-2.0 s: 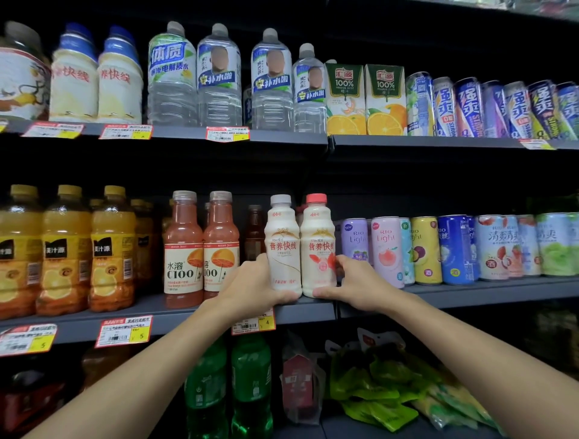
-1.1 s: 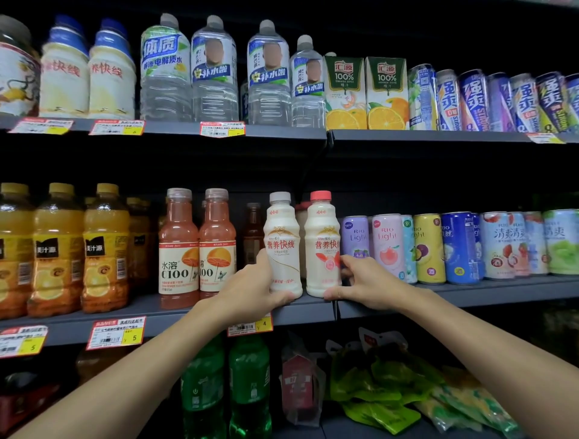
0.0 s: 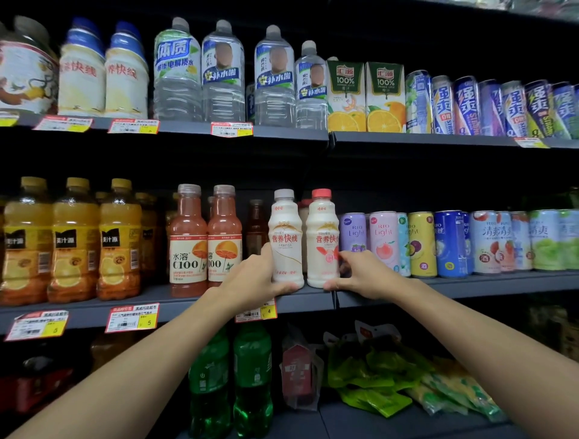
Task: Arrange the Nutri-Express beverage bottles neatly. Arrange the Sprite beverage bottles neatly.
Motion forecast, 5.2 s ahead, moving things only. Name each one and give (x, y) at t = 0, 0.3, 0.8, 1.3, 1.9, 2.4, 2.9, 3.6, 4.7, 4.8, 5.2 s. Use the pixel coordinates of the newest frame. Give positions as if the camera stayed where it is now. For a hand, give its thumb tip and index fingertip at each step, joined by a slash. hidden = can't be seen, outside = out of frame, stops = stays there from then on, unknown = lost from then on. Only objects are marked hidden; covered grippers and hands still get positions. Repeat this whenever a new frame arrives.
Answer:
green Sprite bottle: (253, 377) (253, 377) (253, 377) (253, 377) (254, 364) (258, 366) (261, 371) (264, 370) (261, 370) stops
left hand: (300, 283)/(277, 252) (300, 282)/(276, 251) (294, 272)/(270, 246) (239, 382)/(234, 375) (229, 416)/(186, 408) (225, 417)/(193, 402) (234, 422)/(200, 402) (219, 434)/(199, 403) (233, 429)/(200, 406) (224, 436)/(206, 404) outside/(206, 408)
right hand: (323, 288)/(335, 269) (321, 285)/(332, 266) (324, 270)/(335, 258) (267, 388)/(275, 371) (241, 416)/(266, 389) (236, 427)/(275, 401) (242, 429)/(271, 403) (240, 428)/(282, 401) (239, 431)/(276, 397) (239, 431)/(270, 398) outside/(263, 402)

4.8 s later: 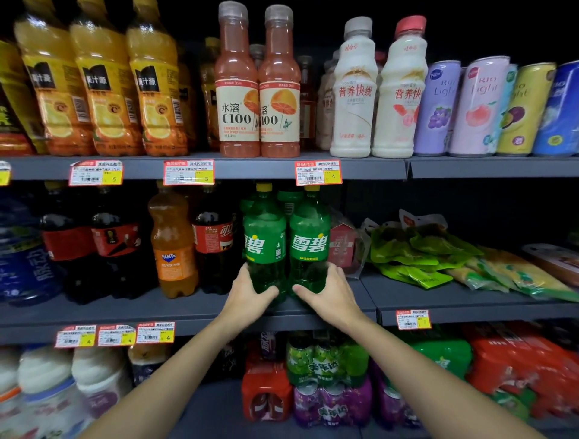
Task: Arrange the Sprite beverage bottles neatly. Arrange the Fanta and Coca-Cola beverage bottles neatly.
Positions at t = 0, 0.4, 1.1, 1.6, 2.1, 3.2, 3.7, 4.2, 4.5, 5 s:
left hand: (280, 288)/(260, 264) (282, 300)/(261, 268) (275, 306)/(253, 257) (274, 304)/(249, 257) (274, 303)/(248, 258) (253, 287)/(232, 260) (187, 282)/(157, 264) (190, 277)/(159, 268) (189, 276)/(155, 266) (185, 277)/(152, 266)
right hand: (293, 286)/(318, 265) (296, 300)/(311, 268) (294, 305)/(308, 267) (296, 300)/(308, 267) (290, 295)/(313, 268) (286, 281)/(324, 255) (211, 296)/(229, 271) (203, 284)/(238, 258) (205, 289)/(234, 265) (198, 280)/(238, 258)

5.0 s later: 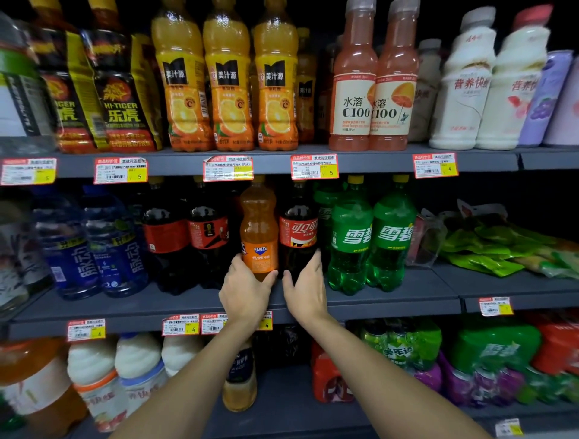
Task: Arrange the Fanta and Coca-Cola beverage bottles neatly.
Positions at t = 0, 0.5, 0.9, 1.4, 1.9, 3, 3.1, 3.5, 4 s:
left hand: (275, 268)/(240, 257) (274, 269)/(238, 256) (277, 270)/(238, 261) (274, 283)/(241, 268) (269, 287)/(238, 263) (272, 299)/(248, 254) stops
right hand: (287, 271)/(321, 249) (282, 274)/(319, 251) (287, 277)/(321, 252) (287, 278)/(320, 252) (286, 280)/(319, 254) (291, 297)/(318, 250) stops

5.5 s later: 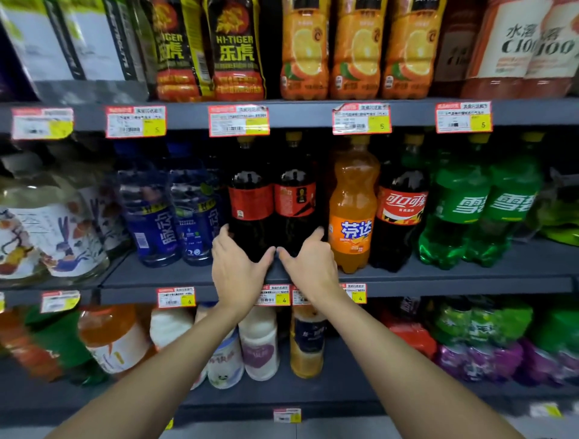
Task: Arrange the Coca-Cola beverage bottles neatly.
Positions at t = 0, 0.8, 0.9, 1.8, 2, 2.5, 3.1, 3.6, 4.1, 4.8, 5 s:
left hand: (273, 245)/(227, 226) (260, 252)/(229, 231) (255, 251)/(226, 231) (262, 254)/(228, 230) (266, 262)/(229, 237) (261, 259)/(236, 232) (255, 269)/(234, 234) (262, 273)/(236, 240) (258, 276)/(233, 244) (257, 275)/(232, 240) (257, 273)/(228, 243)
right hand: (282, 246)/(322, 230) (282, 251)/(308, 248) (286, 252)/(307, 252) (279, 249)/(312, 232) (276, 259)/(307, 242) (274, 252)/(309, 227) (280, 270)/(308, 228) (281, 270)/(308, 231) (279, 272)/(307, 231) (288, 268)/(309, 235) (288, 268)/(310, 235)

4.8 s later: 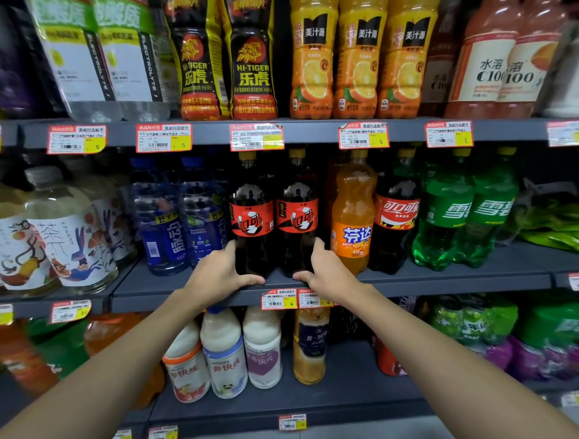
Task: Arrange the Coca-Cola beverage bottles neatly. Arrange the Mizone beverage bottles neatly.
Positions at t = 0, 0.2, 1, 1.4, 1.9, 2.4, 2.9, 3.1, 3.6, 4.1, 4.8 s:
blue Mizone bottle with lime picture: (203, 215) (203, 215) (203, 215) (203, 215) (202, 213) (197, 216) (192, 221) stops
left hand: (266, 280)/(239, 248) (265, 278)/(236, 251) (254, 265)/(233, 237) (193, 253)/(187, 243) (184, 254)/(133, 242) (171, 258)/(147, 244) (164, 261)/(146, 241) (159, 266)/(136, 235) (166, 286)/(137, 234) (163, 287)/(139, 236) (161, 284)/(130, 225)
right hand: (294, 273)/(312, 242) (294, 273)/(313, 242) (293, 271)/(322, 251) (213, 269)/(231, 263) (186, 252)/(225, 248) (189, 259)/(218, 257) (183, 270)/(212, 244) (179, 266)/(213, 249) (175, 278)/(214, 249) (179, 284)/(217, 247) (180, 283)/(215, 241)

